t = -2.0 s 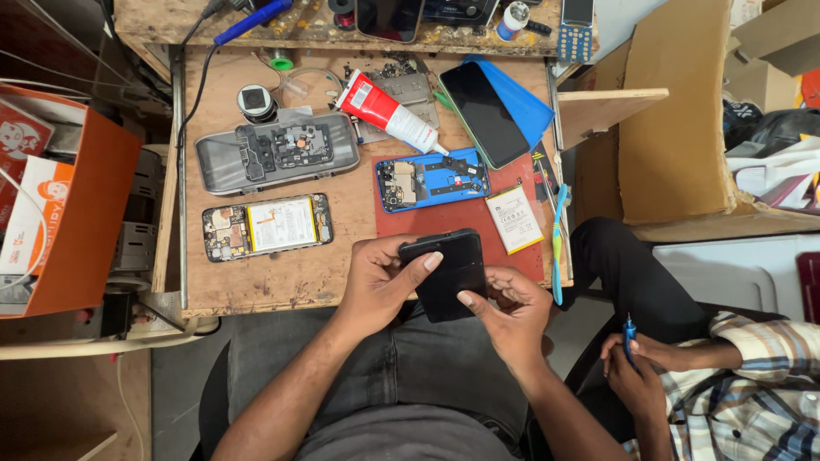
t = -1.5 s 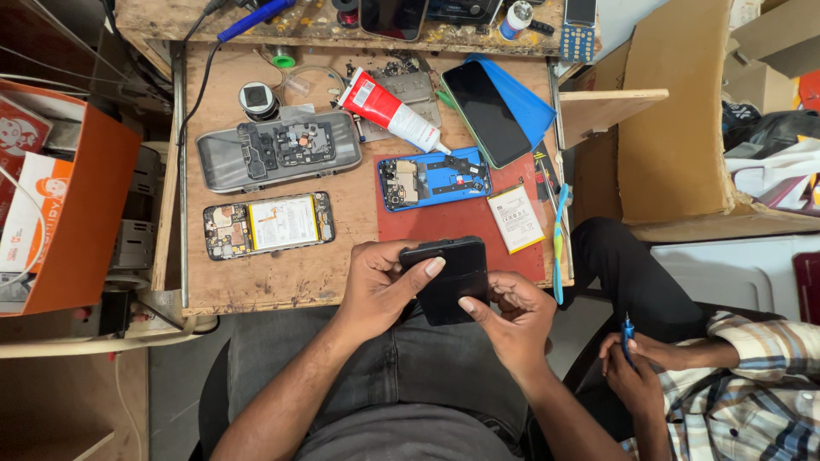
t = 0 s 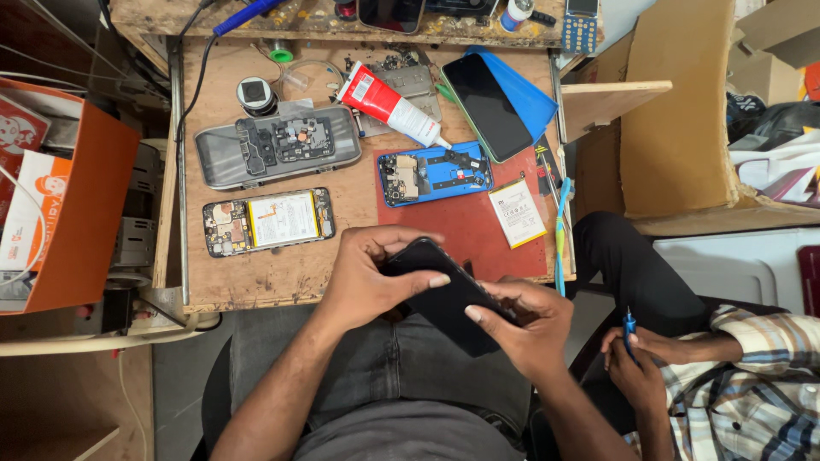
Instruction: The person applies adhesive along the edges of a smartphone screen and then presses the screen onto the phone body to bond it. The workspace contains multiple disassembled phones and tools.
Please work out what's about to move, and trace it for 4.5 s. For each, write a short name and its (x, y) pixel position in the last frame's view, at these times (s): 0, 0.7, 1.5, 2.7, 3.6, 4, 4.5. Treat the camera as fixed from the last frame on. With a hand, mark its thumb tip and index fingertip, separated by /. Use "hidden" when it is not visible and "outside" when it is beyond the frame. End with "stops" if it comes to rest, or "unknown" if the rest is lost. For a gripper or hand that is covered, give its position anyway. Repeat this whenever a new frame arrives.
black smartphone: (447, 296) (463, 274) (459, 274) (513, 315) (504, 321) (503, 320) (502, 329)
left hand: (434, 277)/(434, 242) (414, 257)/(406, 243) (406, 246)/(398, 233) (472, 322)/(477, 284) (500, 328)/(501, 315) (489, 318)/(486, 306) (497, 329)/(503, 290)
right hand: (475, 310)/(483, 287) (517, 291)/(530, 272) (530, 298)/(540, 279) (527, 315)/(535, 301) (523, 320)/(524, 301) (535, 324)/(532, 286) (525, 316)/(528, 298)

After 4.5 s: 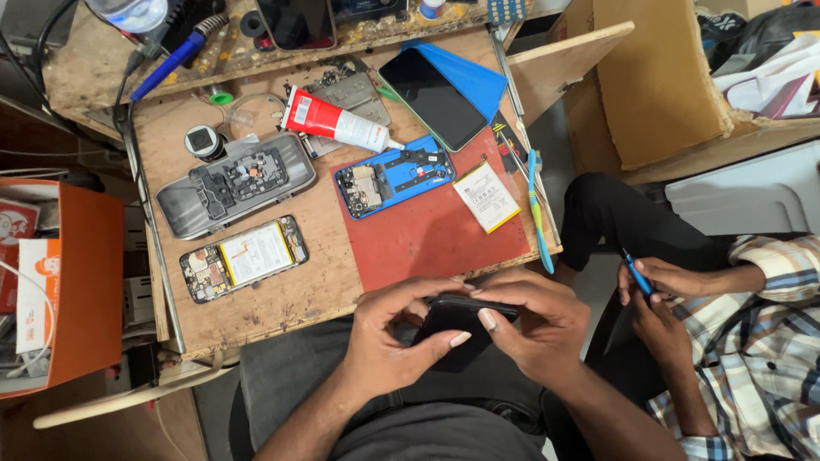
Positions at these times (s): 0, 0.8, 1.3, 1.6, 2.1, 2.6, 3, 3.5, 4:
black smartphone: (459, 330) (452, 333) (386, 281) (376, 276) (370, 278) (371, 282) stops
left hand: (453, 331)/(453, 292) (447, 313)/(439, 305) (410, 258)/(401, 253) (409, 247)/(399, 235) (406, 249)/(398, 240) (405, 253)/(400, 241) stops
right hand: (483, 313)/(481, 294) (471, 309)/(467, 290) (461, 262)/(454, 235) (435, 262)/(422, 227) (426, 287)/(419, 247) (411, 288)/(414, 236) (408, 277)/(409, 228) stops

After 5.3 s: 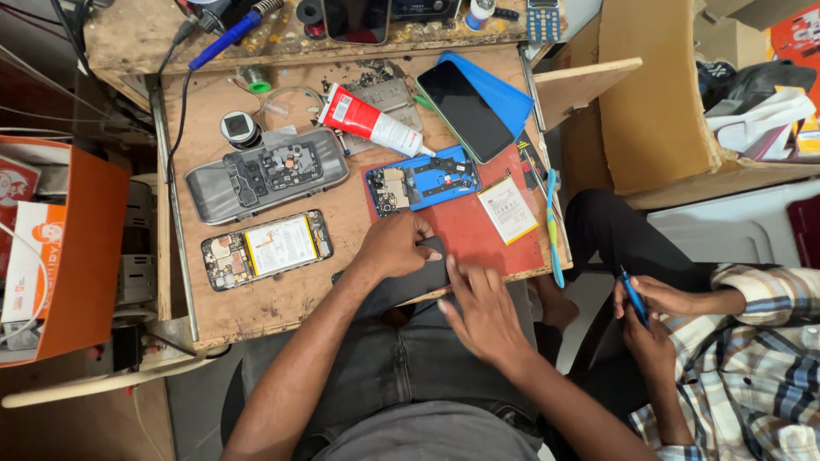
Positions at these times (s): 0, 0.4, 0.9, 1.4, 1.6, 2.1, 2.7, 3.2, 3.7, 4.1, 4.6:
black smartphone: (397, 280) (395, 285) (395, 286) (397, 285) (395, 283) (405, 286) (445, 276) (438, 262) (440, 261) (444, 266) (442, 267)
left hand: (433, 257)/(428, 246) (434, 259)/(428, 246) (432, 259)/(426, 247) (432, 261)/(427, 250) (431, 260)/(426, 249) (430, 246)/(416, 243) (430, 258)/(429, 229) (427, 236)/(427, 232) stops
right hand: (440, 304)/(450, 256) (428, 277)/(440, 228) (432, 279)/(441, 231) (432, 293)/(445, 243) (427, 289)/(441, 239) (492, 287)/(499, 281) (463, 275)/(465, 251) (446, 248)/(440, 219) (450, 258)/(438, 225) (435, 250)/(422, 212) (434, 258)/(423, 210)

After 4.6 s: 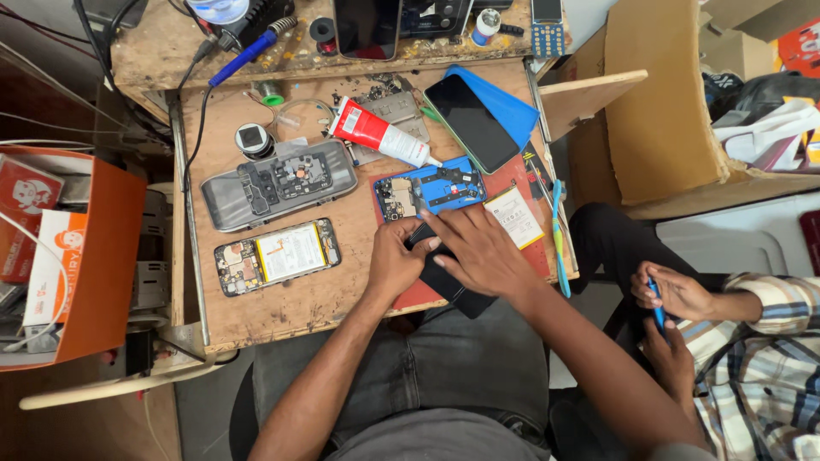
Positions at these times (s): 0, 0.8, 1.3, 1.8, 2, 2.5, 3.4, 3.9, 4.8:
black smartphone: (450, 274) (453, 277) (451, 272) (454, 270) (448, 270) (450, 270) (454, 270) (446, 268) (435, 284)
left hand: (439, 241)/(434, 241) (438, 241)/(438, 235) (439, 242)/(436, 240) (437, 239)/(430, 242) (435, 240)/(430, 242) (434, 238)/(429, 239) (435, 239)/(428, 241) (432, 238)/(427, 240) (399, 272)/(393, 259)
right hand: (443, 265)/(433, 218) (439, 265)/(430, 216) (461, 279)/(451, 234) (502, 310)/(491, 270) (479, 295)/(468, 252) (485, 295)/(477, 260) (498, 310)/(492, 270) (456, 283)/(455, 235) (483, 280)/(483, 265)

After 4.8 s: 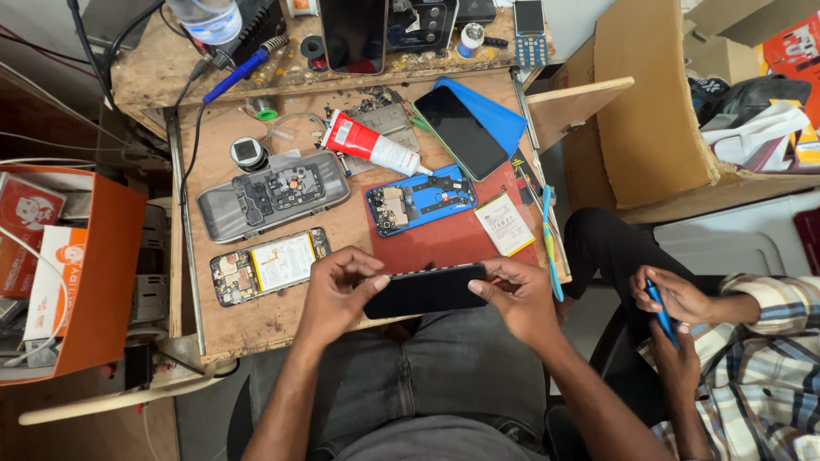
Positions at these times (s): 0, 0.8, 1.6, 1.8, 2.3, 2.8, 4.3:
black smartphone: (425, 291) (442, 285) (404, 294) stops
left hand: (389, 280)/(383, 267) (448, 287)/(439, 282) (437, 277)/(430, 254) stops
right hand: (474, 285)/(474, 270) (449, 271)/(455, 261) (441, 282)/(435, 245) (445, 297)/(442, 258) (426, 294)/(436, 243) (432, 301)/(443, 251) (447, 328)/(453, 277)

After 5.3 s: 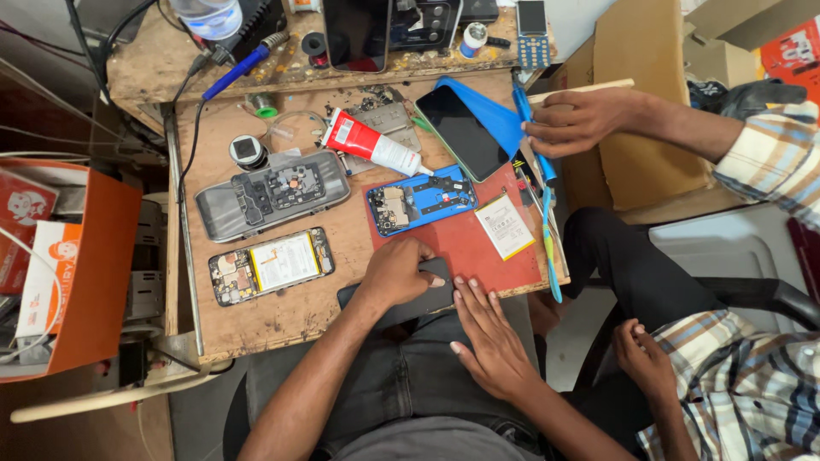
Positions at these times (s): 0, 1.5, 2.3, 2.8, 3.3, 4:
right hand: (450, 340)/(456, 284) (433, 297)/(445, 244) (443, 338)/(453, 283) (432, 308)/(445, 254) (431, 296)/(445, 243) (431, 311)/(446, 260)

